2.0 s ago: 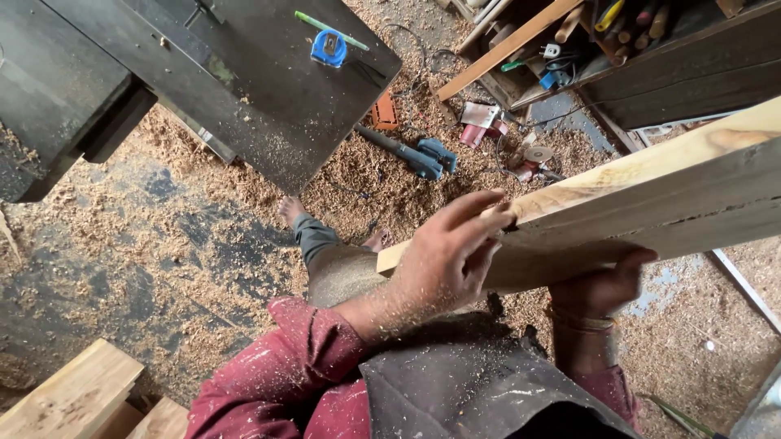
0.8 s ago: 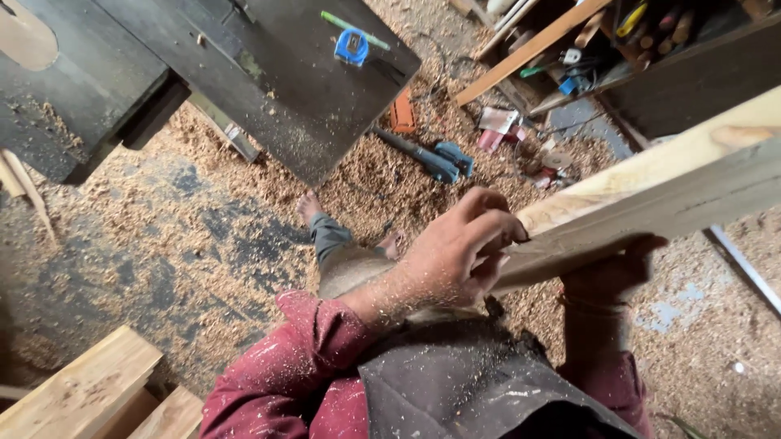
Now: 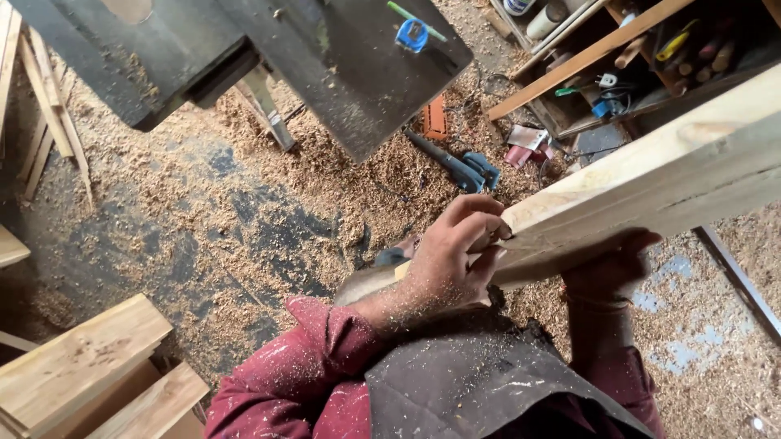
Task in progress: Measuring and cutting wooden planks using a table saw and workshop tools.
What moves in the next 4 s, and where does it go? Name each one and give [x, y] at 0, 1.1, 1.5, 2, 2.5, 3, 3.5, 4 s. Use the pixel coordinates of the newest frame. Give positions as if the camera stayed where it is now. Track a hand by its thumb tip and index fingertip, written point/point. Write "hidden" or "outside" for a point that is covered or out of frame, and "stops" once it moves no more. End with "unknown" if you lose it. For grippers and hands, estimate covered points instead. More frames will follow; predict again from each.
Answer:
pale wooden plank with an edge knot: [610, 195] [350, 193] [299, 193] [205, 263] [176, 367] [213, 399] outside outside
left hand: [498, 252]/[499, 235] [328, 271]/[325, 255] [304, 295]/[296, 272] [249, 370]/[232, 353] outside outside outside outside
right hand: [661, 239]/[622, 194] [395, 241]/[412, 222] [342, 222]/[340, 198] [271, 223]/[235, 219] [202, 295]/[177, 319] [258, 197]/[254, 209] [157, 389]/[141, 373] [206, 303]/[193, 312]

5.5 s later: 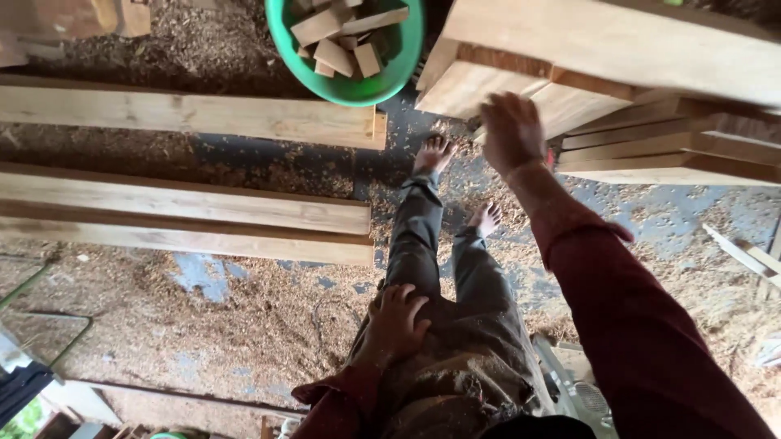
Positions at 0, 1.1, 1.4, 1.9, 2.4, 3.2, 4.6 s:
wooden plank with a large knot and small hole: [567, 104] [506, 181] [521, 265] [542, 321] [553, 405] outside outside
left hand: [427, 325]/[423, 300] [344, 301]/[344, 289] [383, 277]/[375, 257] [560, 356]/[544, 332] [581, 424]/[569, 403] outside outside
right hand: [496, 113]/[490, 102] [517, 211]/[532, 205] [551, 318]/[544, 304] [555, 403]/[541, 383] outside outside outside

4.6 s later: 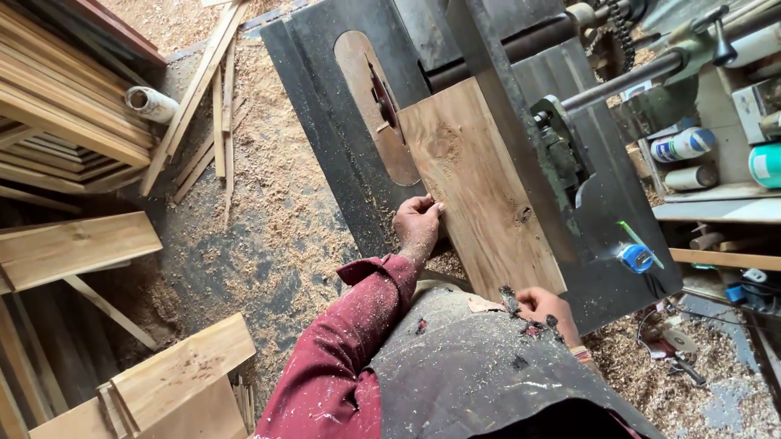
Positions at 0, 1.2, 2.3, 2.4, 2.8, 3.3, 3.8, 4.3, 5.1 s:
wooden plank with a large knot and small hole: [480, 193] [464, 155] [438, 107] [435, 105] [430, 94] [423, 76] [417, 71] [409, 68] [405, 65]
left hand: [441, 203]/[433, 198] [432, 193]/[427, 177] [446, 228]/[446, 218] [444, 226]/[445, 216] [443, 213]/[443, 207] [434, 197]/[435, 188] [324, 285]/[322, 278] [330, 371]/[326, 363] [333, 371]/[330, 366]
right hand: [514, 305]/[518, 298] [493, 244]/[461, 222] [473, 215]/[439, 166] [477, 221]/[442, 164] [469, 206]/[454, 161] [461, 186]/[448, 143] [454, 173]/[441, 135] [445, 165]/[430, 124] [436, 145]/[420, 107]

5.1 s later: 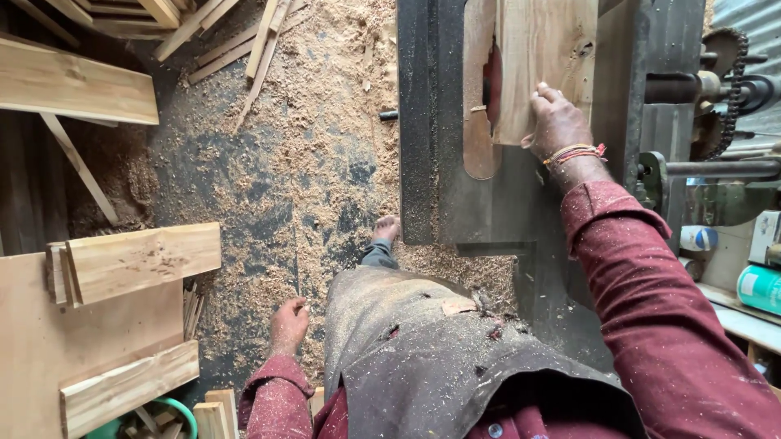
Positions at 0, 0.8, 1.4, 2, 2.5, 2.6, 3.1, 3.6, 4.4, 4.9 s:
wooden plank with a large knot and small hole: [548, 43] [546, 22] outside outside outside outside outside outside [229, 296] [261, 396]
left hand: [306, 308]/[303, 300] [301, 304]/[297, 296] [301, 297]/[302, 292] [296, 253]/[294, 247] [290, 210]/[291, 202] [309, 150]/[310, 143] outside outside [219, 274]/[246, 245] [283, 332]/[295, 307]
right hand: [526, 142]/[535, 95] [525, 119]/[533, 71] [526, 92]/[532, 46] [527, 55]/[533, 8] [531, 14]/outside [533, 8]/outside [563, 52]/[566, 7] outside [261, 375]/[207, 362] outside

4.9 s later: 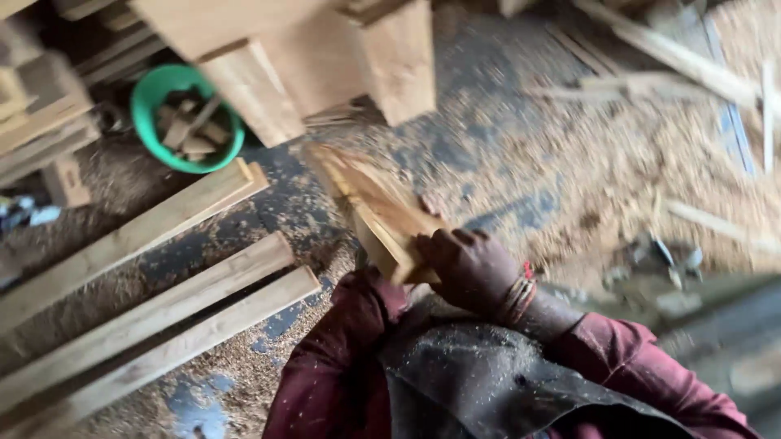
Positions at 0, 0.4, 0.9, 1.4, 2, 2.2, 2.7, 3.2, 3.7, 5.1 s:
wooden plank with a large knot and small hole: [372, 210] [341, 181] [402, 76] [344, 19] [269, 41] [269, 41] [269, 41] [269, 41] [269, 41] hidden
wide wooden plank with dark speckles: [400, 63] [400, 63] [400, 63] [400, 63] [426, 77] [422, 77] [424, 99] [431, 143] [460, 233] [556, 304]
left hand: [424, 203]/[446, 204] [373, 215]/[384, 222] [325, 250]/[323, 259] [306, 207]/[307, 208] [281, 44]/[270, 34] [278, 36]/[268, 27] outside [351, 74]/[341, 79] [456, 225]/[462, 215] [598, 281]/[595, 278]
right hand: [419, 267]/[419, 237] [358, 184]/[373, 173] [425, 82]/[436, 73] [361, 34]/[354, 15] [417, 58]/[413, 29] [407, 65]/[410, 40] [426, 93]/[434, 91] [478, 176]/[468, 180] [432, 323]/[426, 310] [500, 328]/[484, 336]

